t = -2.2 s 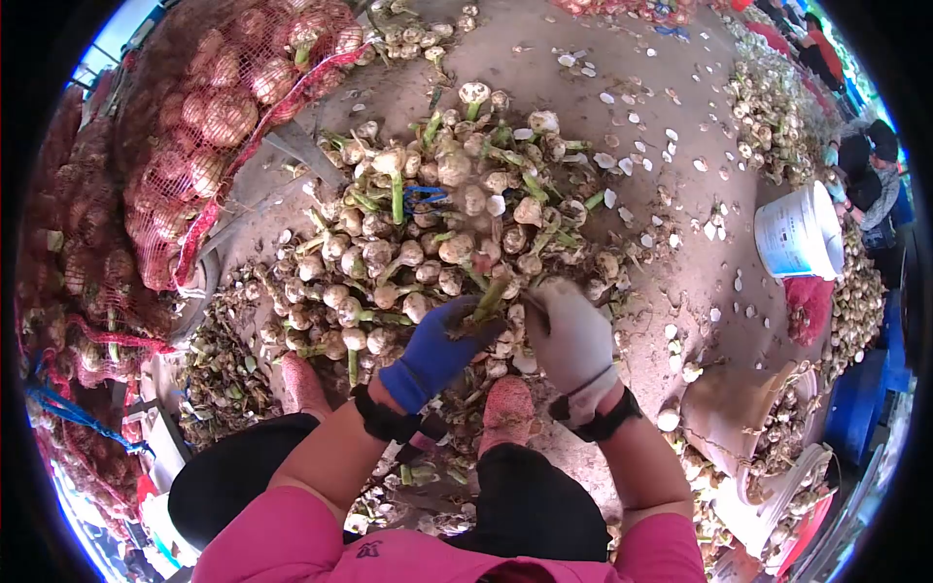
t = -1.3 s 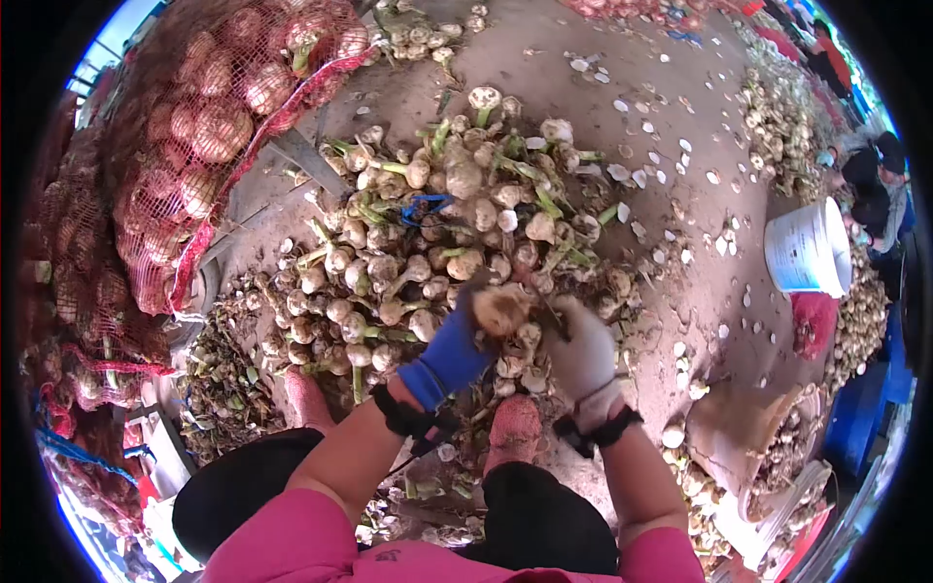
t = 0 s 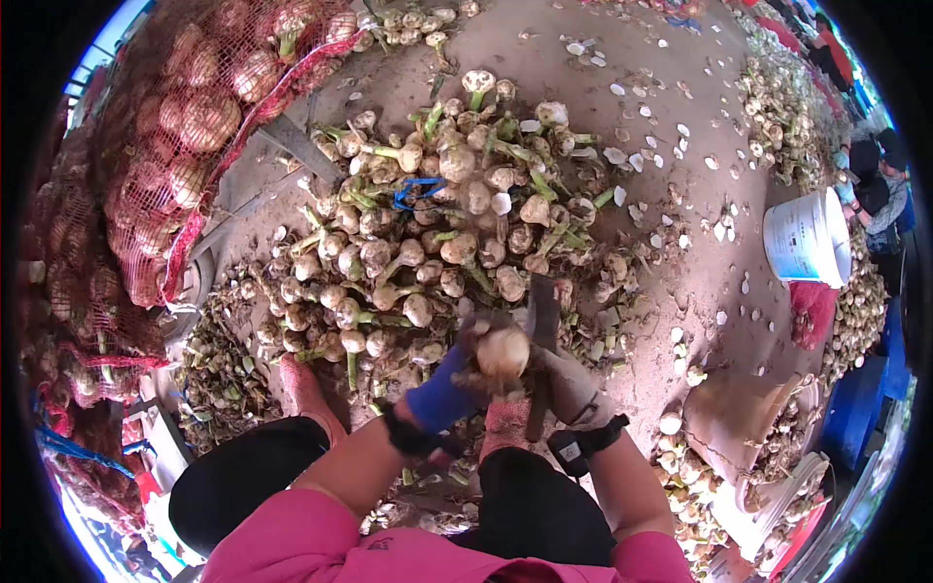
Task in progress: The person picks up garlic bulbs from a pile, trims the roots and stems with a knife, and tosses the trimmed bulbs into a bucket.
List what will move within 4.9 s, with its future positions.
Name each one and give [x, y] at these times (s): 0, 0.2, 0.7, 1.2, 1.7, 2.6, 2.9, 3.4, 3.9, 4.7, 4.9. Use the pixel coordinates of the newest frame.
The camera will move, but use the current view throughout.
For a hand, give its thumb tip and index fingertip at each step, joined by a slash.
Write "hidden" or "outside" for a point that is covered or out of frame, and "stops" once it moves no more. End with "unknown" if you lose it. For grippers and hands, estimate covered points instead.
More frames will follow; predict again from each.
broad-bladed knife: [544, 321] [503, 277] [623, 252] [541, 286] [510, 257] [560, 308] [517, 317] [668, 258] [556, 290] [612, 270] [598, 283]
garlic bulb: [458, 248] [458, 248] [458, 248] [510, 334] [490, 282] [493, 382] [497, 346] hidden hidden hidden hidden
garlic bulb: hidden hidden hidden hidden hidden hidden hidden hidden [521, 326] [489, 325] [514, 317]
left hand: [507, 362]/[515, 332] [509, 375]/[512, 359] [527, 327]/[518, 288] [510, 342]/[511, 301] [500, 299]/[502, 283] [505, 406]/[517, 372] [508, 366]/[515, 347] [553, 384]/[560, 343] [512, 319]/[523, 306] [500, 332]/[506, 308] [517, 345]/[514, 301]
right hand: [534, 349]/[526, 343] [527, 328]/[528, 312] [618, 294]/[617, 288] [536, 313]/[527, 316] [559, 307]/[567, 297] [544, 339]/[534, 332] [547, 346]/[545, 332] [650, 299]/[647, 300] [540, 313]/[533, 315] [587, 308]/[589, 301] [516, 359]/[509, 346]

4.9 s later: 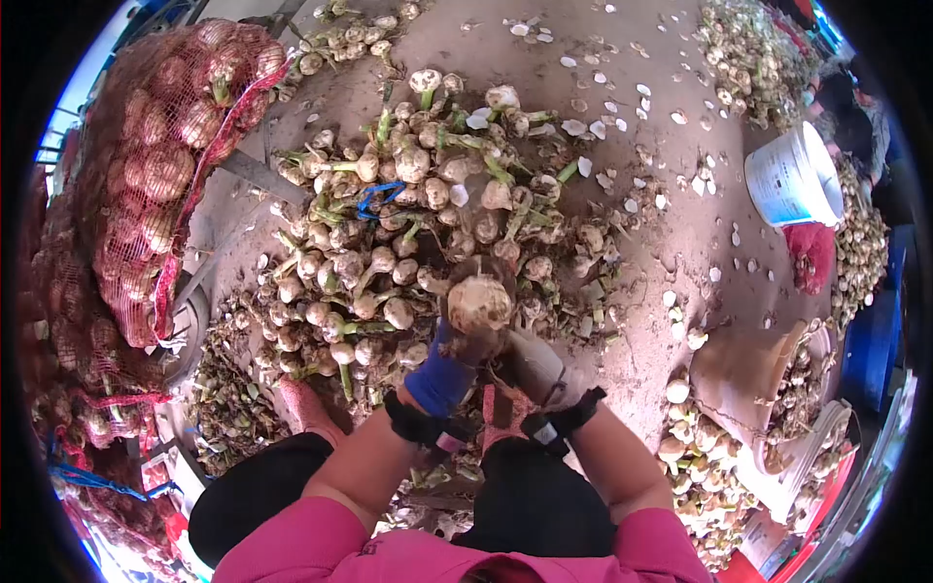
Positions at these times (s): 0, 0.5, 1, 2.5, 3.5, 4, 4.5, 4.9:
broad-bladed knife: [569, 257] [530, 300] [596, 251] [453, 339] [539, 301] [589, 230] [497, 266] [423, 327]
garlic bulb: [478, 305] [439, 290] hidden hidden hidden hidden hidden hidden
garlic bulb: hidden hidden hidden [457, 314] [446, 316] [514, 389] hidden hidden
left hand: [485, 332]/[476, 288] [457, 297]/[449, 269] [451, 189]/[444, 174] [468, 333]/[475, 321] [472, 326]/[476, 313] [517, 398]/[527, 379] [462, 342]/[460, 315] [474, 325]/[471, 296]
right hand: [495, 347]/[488, 335] [543, 334]/[540, 328] [581, 287]/[576, 286] [506, 331]/[505, 325] [539, 310]/[538, 289] [579, 269]/[581, 264] [497, 301]/[495, 301] [477, 348]/[476, 326]

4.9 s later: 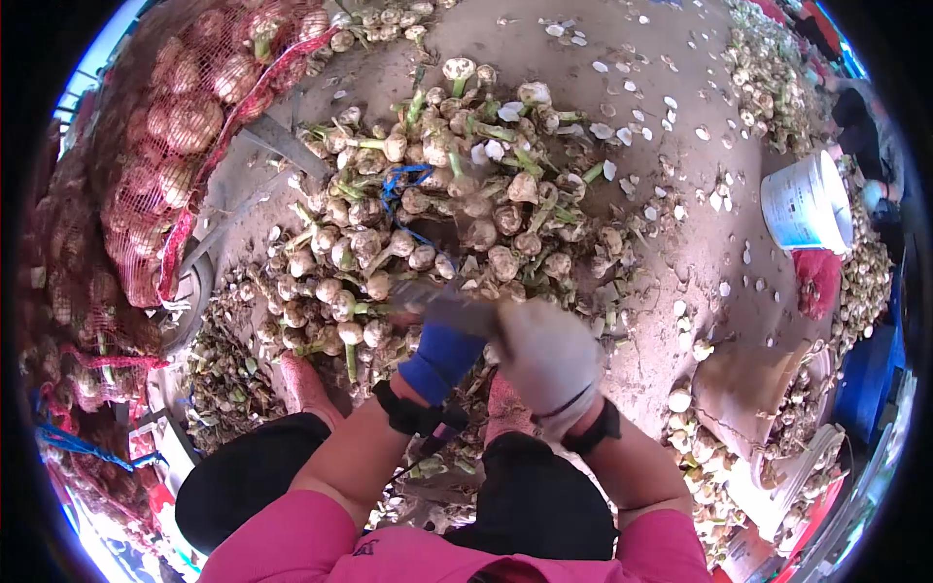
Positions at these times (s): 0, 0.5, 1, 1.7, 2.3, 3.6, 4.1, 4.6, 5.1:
broad-bladed knife: [449, 309] [464, 309] [524, 356] [652, 224] [512, 251] [486, 249] [562, 314] [602, 265] [514, 253]
garlic bulb: [477, 306] [478, 296] [497, 298] [508, 370] hidden hidden hidden hidden hidden
garlic bulb: hidden hidden hidden hidden [490, 317] [485, 343] [424, 282] hidden hidden
left hand: [497, 313]/[496, 284] [490, 305]/[491, 272] [519, 319]/[499, 283] [516, 359]/[522, 334] [514, 348]/[494, 294] [495, 354]/[502, 328] [426, 279]/[442, 270] [498, 283]/[524, 262] [504, 321]/[499, 282]
right hand: [502, 335]/[504, 312] [514, 331]/[517, 316] [520, 326]/[513, 322] [632, 267]/[627, 258] [513, 289]/[502, 292] [501, 300]/[498, 289] [556, 341]/[560, 334] [594, 300]/[595, 297] [541, 296]/[540, 287]

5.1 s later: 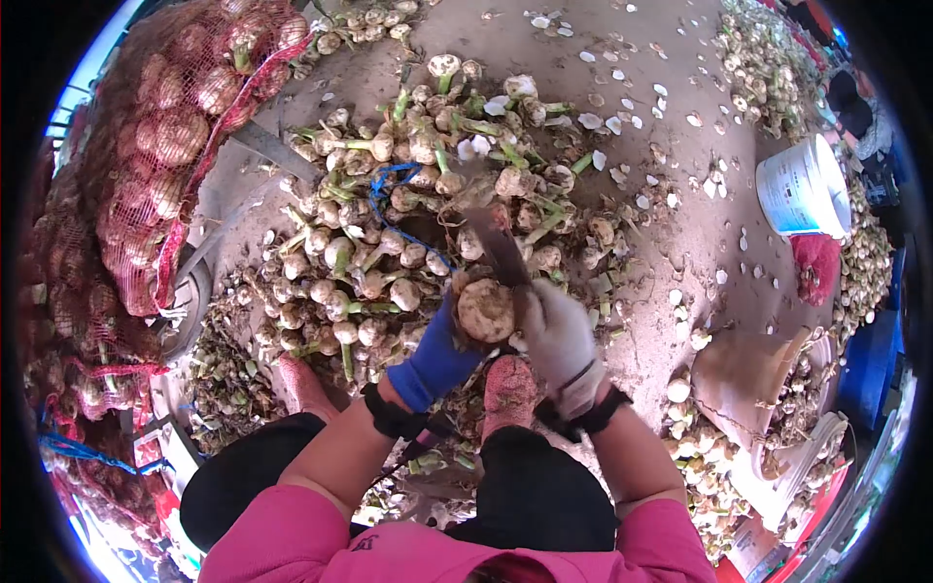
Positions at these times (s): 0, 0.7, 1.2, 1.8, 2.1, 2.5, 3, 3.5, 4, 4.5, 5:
broad-bladed knife: [499, 248] [549, 260] [501, 247] [625, 242] [529, 279] [486, 315] [533, 261] [537, 220] [646, 230] [536, 277] [518, 257]
garlic bulb: [485, 309] [466, 291] [477, 324] hidden hidden hidden hidden hidden hidden hidden hidden
garlic bulb: hidden hidden hidden hidden [464, 298] [469, 301] [474, 343] [482, 302] [545, 388] hidden hidden
garlic bulb: [469, 243] [469, 243] [469, 243] [469, 243] [469, 243] [469, 243] [469, 243] [469, 243] [469, 243] [480, 298] [509, 294]
left hand: [492, 315]/[487, 277] [492, 319]/[492, 287] [493, 343]/[496, 323] [511, 333]/[509, 302] [489, 319]/[473, 277] [487, 323]/[475, 284] [494, 348]/[485, 313] [498, 317]/[490, 279] [542, 383]/[555, 357] [494, 313]/[488, 288] [480, 333]/[472, 291]
right hand: [527, 290]/[526, 281] [552, 282]/[556, 280] [515, 295]/[515, 284] [607, 280]/[608, 280] [544, 298]/[549, 287] [531, 316]/[530, 306] [523, 304]/[515, 294] [533, 270]/[535, 252] [627, 272]/[623, 264] [544, 312]/[549, 296] [528, 284]/[510, 289]

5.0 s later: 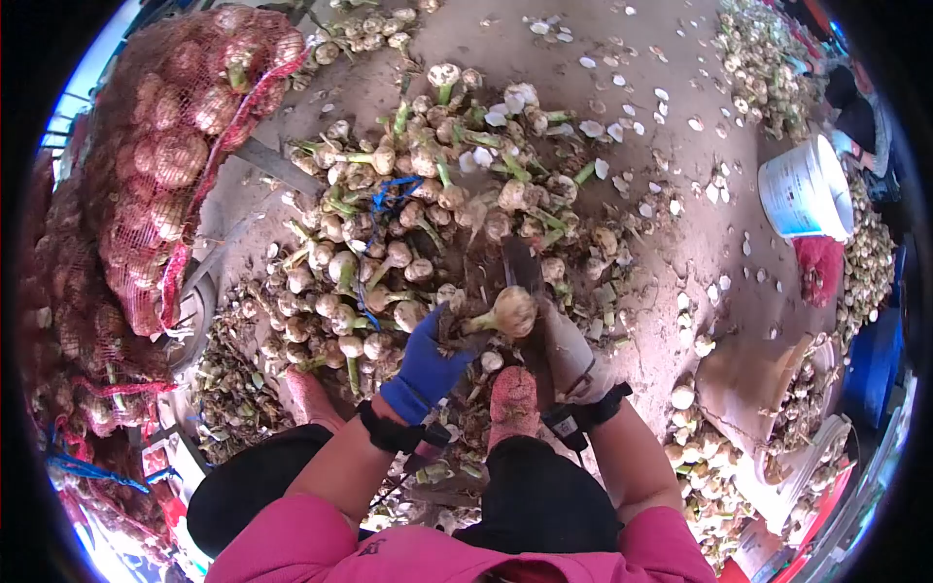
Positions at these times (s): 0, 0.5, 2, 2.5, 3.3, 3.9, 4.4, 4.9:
broad-bladed knife: [522, 273] [430, 319] [459, 299] [526, 284] [653, 269] [583, 282] [530, 262] [458, 304]
garlic bulb: [513, 310] [469, 287] [466, 285] [492, 308] [553, 391] hidden hidden hidden
garlic bulb: hidden hidden hidden hidden hidden [470, 274] [524, 308] [476, 288]
left hand: [485, 348]/[476, 307] [484, 322]/[481, 296] [480, 301]/[482, 280] [506, 334]/[505, 298] [546, 339]/[549, 309] [487, 285]/[487, 276] [491, 325]/[484, 292] [496, 315]/[496, 305]
right hand: [532, 300]/[514, 304] [498, 338]/[491, 321] [512, 324]/[513, 306] [531, 318]/[527, 314] [638, 307]/[639, 294] [583, 308]/[587, 299] [531, 315]/[527, 310] [521, 329]/[519, 315]

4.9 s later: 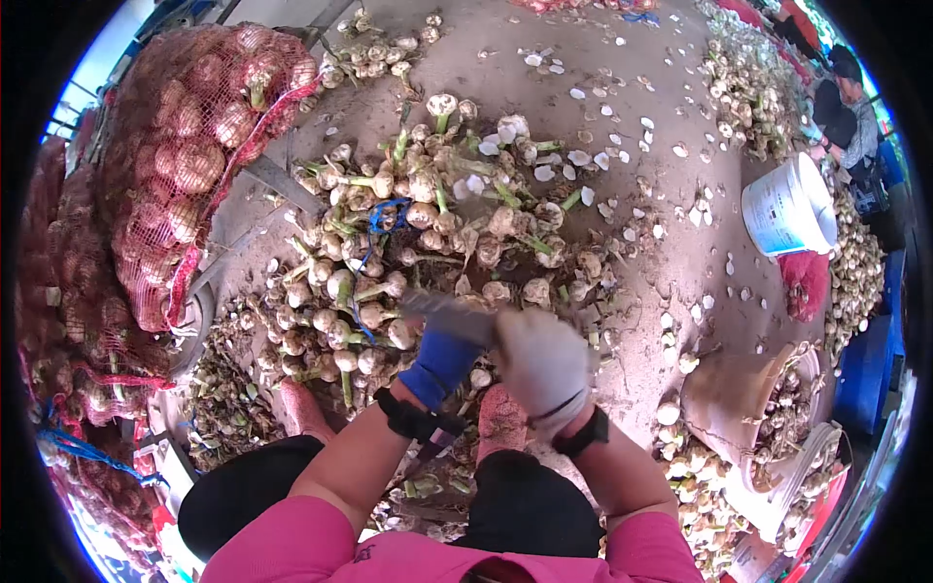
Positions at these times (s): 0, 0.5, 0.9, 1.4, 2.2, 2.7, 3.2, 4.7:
broad-bladed knife: [449, 316] [610, 248] [547, 287] [446, 338] [537, 299] [666, 252] [481, 281] [634, 271]
garlic bulb: [496, 293] [496, 293] [525, 317] [483, 314] [497, 323] hidden hidden hidden
garlic bulb: [536, 291] [536, 291] [536, 291] [536, 291] [536, 291] [511, 302] [485, 312] hidden
left hand: [484, 331]/[485, 323] [548, 367]/[549, 336] [514, 345]/[510, 305] [472, 312]/[484, 310] [511, 345]/[507, 329] [569, 299]/[583, 279] [498, 319]/[491, 308] [542, 303]/[563, 296]
right hand: [507, 340]/[505, 327] [599, 293]/[605, 287] [538, 315]/[537, 312] [505, 353]/[501, 345] [558, 330]/[559, 318] [639, 287]/[646, 283] [511, 308]/[515, 294] [611, 306]/[616, 298]

